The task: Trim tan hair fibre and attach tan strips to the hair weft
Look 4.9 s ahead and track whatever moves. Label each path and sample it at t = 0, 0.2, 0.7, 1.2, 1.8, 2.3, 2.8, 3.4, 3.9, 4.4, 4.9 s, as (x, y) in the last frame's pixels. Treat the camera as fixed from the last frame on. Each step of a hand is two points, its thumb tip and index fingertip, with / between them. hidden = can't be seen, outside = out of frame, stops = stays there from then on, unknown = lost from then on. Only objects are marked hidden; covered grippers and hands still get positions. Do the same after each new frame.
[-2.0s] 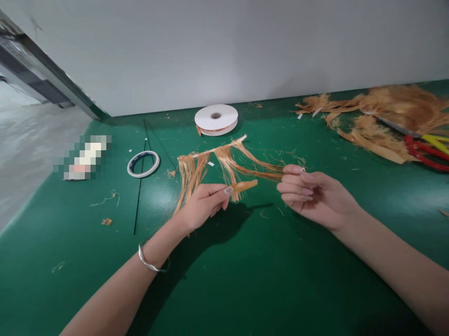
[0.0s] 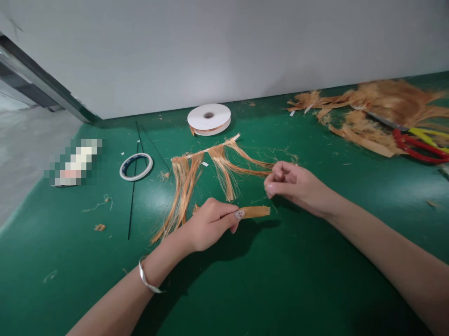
tan ribbon strip: (247, 213) (248, 211) (247, 220) (244, 211) (249, 212) (244, 208) (247, 212) (245, 208) (246, 201) (249, 189) (252, 189)
left hand: (243, 212)/(233, 235) (243, 210)/(235, 234) (253, 214)/(245, 229) (243, 206)/(235, 225) (248, 210)/(239, 226) (242, 204)/(233, 223) (245, 208)/(235, 227) (244, 206)/(234, 224) (243, 204)/(228, 219) (237, 199)/(223, 215) (236, 201)/(224, 217)
right hand: (268, 187)/(281, 178) (270, 185)/(275, 175) (252, 219)/(258, 198) (262, 200)/(272, 185) (256, 214)/(258, 194) (264, 202)/(268, 184) (255, 204)/(262, 190) (271, 182)/(284, 177) (274, 179)/(282, 184) (282, 166)/(297, 183) (295, 149)/(301, 172)

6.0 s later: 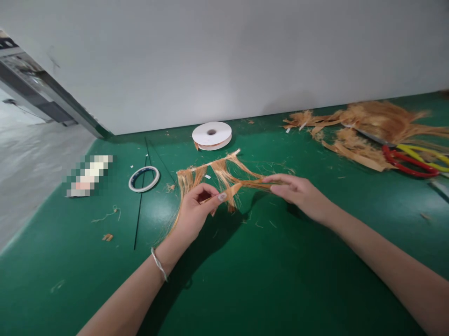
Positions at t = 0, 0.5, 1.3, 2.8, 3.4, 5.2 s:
tan ribbon strip: (236, 188) (226, 194) (220, 246) (215, 250) stops
left hand: (226, 195)/(217, 198) (207, 182)/(200, 190) (253, 224)/(245, 231) (251, 219)/(241, 229) (249, 217)/(237, 227) (244, 214)/(239, 224)
right hand: (270, 187)/(263, 186) (268, 196)/(285, 199) (255, 215)/(255, 220) (262, 195)/(267, 204) (278, 187)/(282, 198) unknown

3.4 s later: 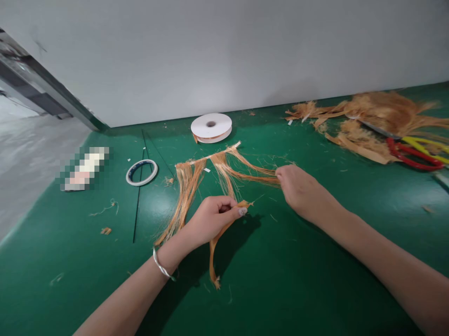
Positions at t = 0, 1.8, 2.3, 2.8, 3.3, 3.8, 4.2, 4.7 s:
tan ribbon strip: (215, 242) (212, 241) (211, 241) (208, 237) (206, 236) (205, 242) (202, 245) (203, 247)
red and yellow scissors: (399, 145) hidden hidden hidden (282, 192) (278, 198) (347, 148) (438, 172)
left hand: (250, 210)/(237, 220) (244, 206)/(239, 217) (245, 207)/(239, 219) (242, 200)/(236, 209) (234, 192)/(232, 202) (238, 196)/(237, 205) (239, 197)/(237, 207) (242, 200)/(241, 210)

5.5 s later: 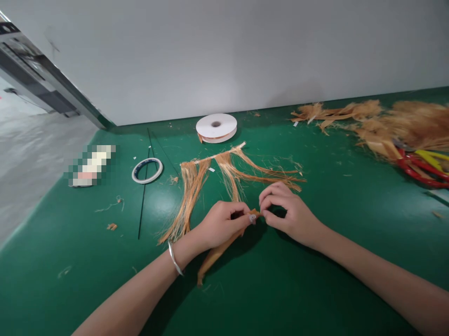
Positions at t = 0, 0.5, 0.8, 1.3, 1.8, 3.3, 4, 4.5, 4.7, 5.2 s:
tan ribbon strip: (223, 246) (222, 247) (231, 245) (229, 245) (229, 244) (228, 239) stops
left hand: (256, 217)/(251, 228) (258, 219)/(249, 230) (258, 222)/(243, 233) (257, 222)/(240, 232) (257, 221)/(240, 231) (253, 224)/(236, 232) (251, 226)/(232, 231) (251, 226)/(230, 230) (251, 225)/(233, 230) (251, 227)/(228, 228)
right hand: (264, 210)/(267, 216) (261, 213)/(262, 217) (271, 205)/(273, 210) (286, 181)/(291, 187) (304, 172)/(306, 177) (302, 169)/(314, 197) (279, 188)/(282, 176) (313, 165)/(283, 161) (284, 194)/(283, 168) (327, 150)/(305, 157)

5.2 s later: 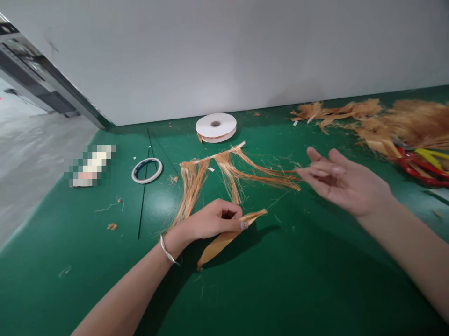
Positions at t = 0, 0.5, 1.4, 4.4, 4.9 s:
tan ribbon strip: (226, 238) (225, 233) (224, 230) (181, 199) (155, 172)
left hand: (251, 226)/(228, 228) (248, 222)/(230, 226) (246, 218)/(228, 221) (202, 175)/(196, 182) (160, 157)/(158, 161)
right hand: (327, 149)/(304, 157) (303, 168)/(304, 173) (349, 132)/(322, 158) unknown

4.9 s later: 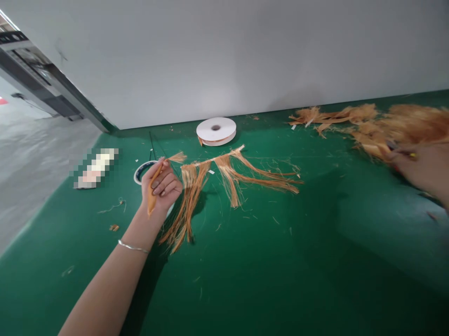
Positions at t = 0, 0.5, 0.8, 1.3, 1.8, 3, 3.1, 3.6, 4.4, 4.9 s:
tan ribbon strip: (158, 175) (187, 200) (239, 223) (248, 234) (223, 195) (212, 184) (212, 184) (217, 186) stops
left hand: (162, 159)/(161, 164) (204, 192)/(201, 197) (250, 230)/(242, 237) (248, 241)/(249, 217) (216, 173)/(202, 168) (212, 166)/(212, 165) stops

